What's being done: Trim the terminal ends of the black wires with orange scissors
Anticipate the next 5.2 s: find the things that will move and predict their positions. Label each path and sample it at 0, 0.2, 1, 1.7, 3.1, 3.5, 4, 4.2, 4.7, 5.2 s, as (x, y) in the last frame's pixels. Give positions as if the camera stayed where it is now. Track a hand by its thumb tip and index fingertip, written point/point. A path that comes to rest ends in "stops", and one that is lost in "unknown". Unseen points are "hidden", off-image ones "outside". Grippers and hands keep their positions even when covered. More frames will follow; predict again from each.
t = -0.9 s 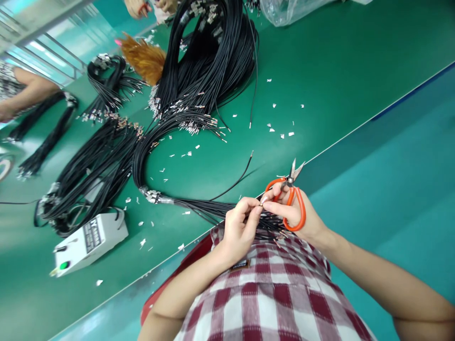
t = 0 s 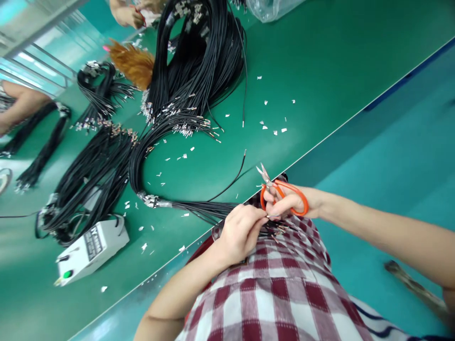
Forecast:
orange-handled scissors: (279, 191) (281, 200) (291, 185) (293, 186) (295, 192) (297, 195) (293, 191) (297, 193) (292, 195) (296, 199)
left hand: (265, 219)/(271, 218) (261, 211)/(267, 209) (266, 198)/(262, 201) (264, 198)/(262, 202) (266, 200)/(267, 198) (266, 200)/(267, 206) (263, 200)/(261, 200) (265, 202)/(266, 202) (266, 203)/(265, 208) (267, 209)/(273, 209)
right hand: (273, 216)/(273, 204) (273, 220)/(273, 209) (269, 193)/(284, 190) (266, 193)/(280, 190) (270, 194)/(281, 194) (271, 196)/(281, 200) (269, 194)/(278, 195) (272, 194)/(279, 197) (270, 196)/(278, 200) (271, 198)/(281, 203)

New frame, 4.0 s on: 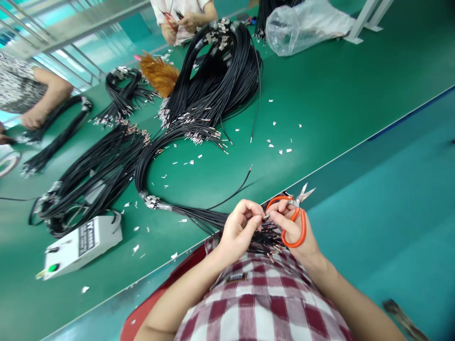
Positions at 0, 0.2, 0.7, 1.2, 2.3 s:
orange-handled scissors: (293, 211) (296, 214) (291, 215) (295, 220) (292, 224)
left hand: (263, 216)/(260, 216) (265, 219)/(265, 218) (266, 220)/(264, 224) (266, 226)/(272, 227) (265, 228)/(264, 227)
right hand: (269, 211)/(278, 213) (272, 211)/(279, 216) (270, 213)/(277, 218) (271, 215)/(279, 222) (269, 219)/(279, 226)

